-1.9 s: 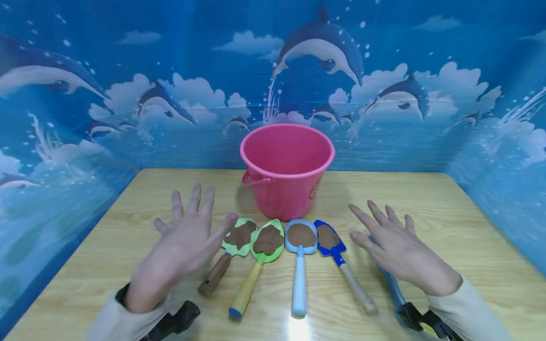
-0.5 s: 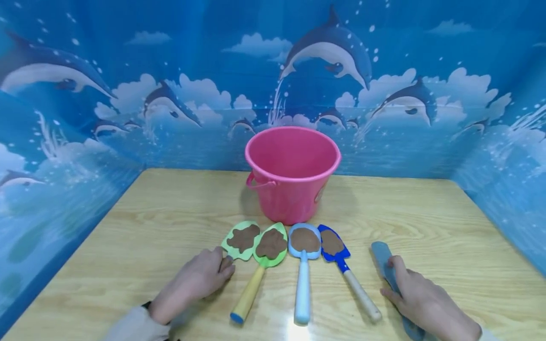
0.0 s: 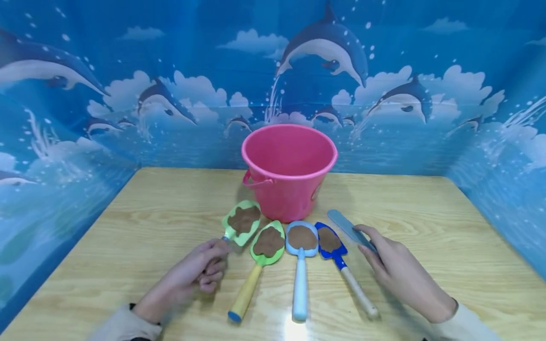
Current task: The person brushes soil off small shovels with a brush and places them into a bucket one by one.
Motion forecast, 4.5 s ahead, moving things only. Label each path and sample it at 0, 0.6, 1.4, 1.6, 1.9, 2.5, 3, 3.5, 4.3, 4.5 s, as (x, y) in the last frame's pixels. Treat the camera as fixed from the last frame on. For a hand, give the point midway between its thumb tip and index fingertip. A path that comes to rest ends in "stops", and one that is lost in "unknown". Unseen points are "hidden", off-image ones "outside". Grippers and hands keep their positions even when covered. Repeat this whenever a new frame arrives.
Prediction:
light green shovel with wooden handle: (232, 236) (277, 263) (278, 266) (277, 265) (277, 265) (278, 267) (278, 265) (275, 262) stops
blue-grey scrubbing brush: (359, 238) (317, 250) (331, 234) (341, 222) (332, 230) (321, 242) (327, 236) (318, 241) (318, 237) (308, 251)
brown clump of soil: (244, 219) (284, 236) (288, 243) (287, 240) (288, 242) (285, 248) (286, 244) (280, 244) (281, 241) (288, 228)
left hand: (226, 252) (281, 279) (280, 286) (280, 286) (279, 285) (280, 287) (279, 284) (277, 280) stops
right hand: (356, 239) (320, 260) (336, 243) (339, 235) (333, 240) (324, 252) (328, 247) (324, 254) (324, 251) (316, 260)

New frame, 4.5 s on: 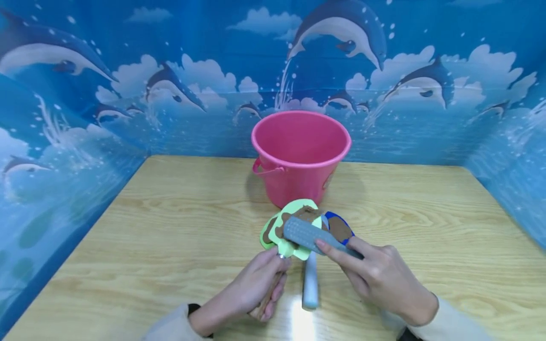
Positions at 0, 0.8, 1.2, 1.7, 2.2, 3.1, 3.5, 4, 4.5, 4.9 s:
light green shovel with wooden handle: (286, 250) (287, 248) (288, 251) (292, 256) (298, 265) (294, 260) (293, 258) (292, 261) (291, 257) (291, 263)
blue-grey scrubbing brush: (322, 241) (324, 237) (323, 239) (323, 237) (336, 227) (330, 232) (332, 228) (318, 249) (333, 228) (316, 253)
brown clump of soil: (299, 217) (299, 215) (305, 216) (303, 234) (308, 243) (303, 240) (302, 237) (311, 225) (301, 237) (310, 227)
left hand: (289, 268) (291, 264) (293, 267) (295, 274) (300, 284) (296, 278) stops
right hand: (330, 250) (333, 249) (330, 250) (328, 250) (335, 239) (332, 244) (333, 242) (323, 260) (335, 245) (317, 264)

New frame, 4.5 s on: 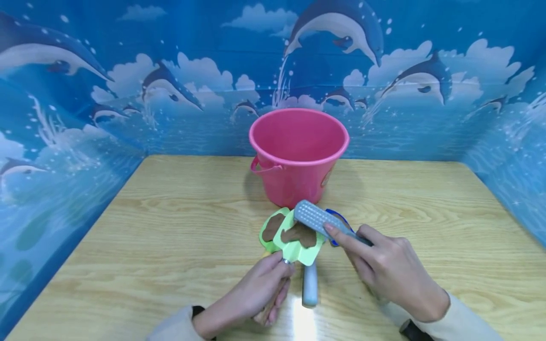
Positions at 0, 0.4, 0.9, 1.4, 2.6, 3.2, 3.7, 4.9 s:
blue-grey scrubbing brush: (332, 225) (314, 250) (329, 228) (351, 206) (340, 217) (320, 242) (332, 226) (331, 227)
brown clump of soil: (299, 235) (309, 225) (305, 237) (306, 227) (307, 231) (311, 225) (310, 237) (308, 236)
right hand: (334, 242) (316, 261) (333, 241) (350, 225) (342, 233) (323, 253) (335, 239) (334, 240)

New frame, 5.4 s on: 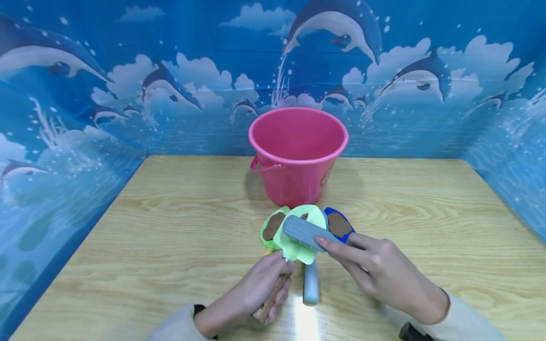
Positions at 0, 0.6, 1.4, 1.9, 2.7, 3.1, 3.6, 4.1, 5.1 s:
light green shovel with wooden handle: (290, 254) (280, 242) (289, 251) (287, 248) (279, 247) (252, 247) (230, 244) (242, 244) (274, 240)
blue-grey scrubbing brush: (322, 238) (331, 239) (336, 223) (331, 230) (321, 241) (293, 234) (275, 206) (272, 230) (309, 215)
brown clump of soil: (304, 218) (289, 225) (304, 231) (303, 231) (298, 217) (266, 214) (257, 181) stops
left hand: (292, 272) (284, 258) (291, 272) (288, 269) (280, 264) (260, 262) (236, 262) (250, 258) (279, 256)
right hand: (328, 248) (340, 254) (343, 240) (339, 243) (325, 254) (297, 242) (279, 210) (275, 238) (312, 226)

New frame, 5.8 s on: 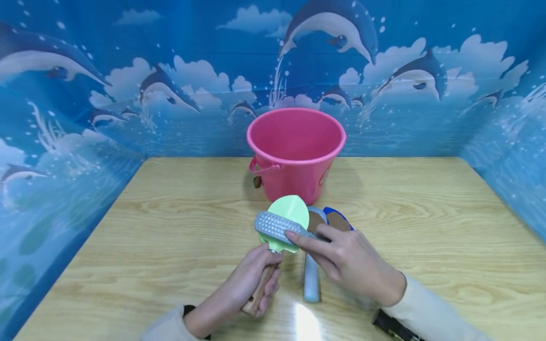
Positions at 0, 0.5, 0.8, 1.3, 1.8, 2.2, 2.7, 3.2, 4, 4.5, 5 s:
light green shovel with wooden handle: (276, 245) (276, 241) (277, 241) (270, 236) (273, 241) (274, 240) (272, 233) (277, 245) (282, 245) (288, 250) (275, 247)
blue-grey scrubbing brush: (293, 233) (327, 194) (303, 219) (316, 207) (294, 234) (312, 209) (319, 200) (297, 235) (303, 223) (316, 207) (294, 238)
left hand: (284, 257) (280, 258) (284, 257) (279, 262) (280, 263) (280, 264) (275, 241) (286, 245) (291, 263) (295, 269) (284, 256)
right hand: (296, 243) (330, 210) (308, 230) (321, 219) (300, 242) (315, 222) (321, 214) (302, 244) (309, 231) (320, 219) (303, 242)

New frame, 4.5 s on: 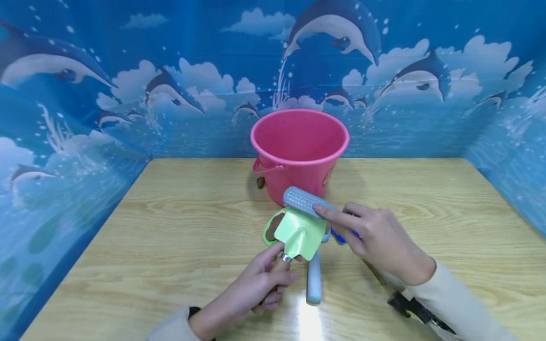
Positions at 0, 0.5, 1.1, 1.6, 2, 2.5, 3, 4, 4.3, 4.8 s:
light green shovel with wooden handle: (292, 250) (279, 247) (274, 234) (274, 236) (276, 239) (269, 237) (280, 247) (281, 249) (277, 254) (284, 251)
blue-grey scrubbing brush: (320, 207) (297, 237) (331, 193) (307, 222) (327, 198) (319, 217) (307, 224) (309, 224) (293, 248) (320, 208)
left hand: (299, 268) (287, 255) (280, 251) (282, 253) (283, 260) (273, 259) (283, 268) (283, 275) (281, 273) (283, 277)
right hand: (324, 219) (306, 241) (335, 206) (314, 233) (331, 212) (328, 224) (315, 231) (312, 236) (300, 256) (320, 218)

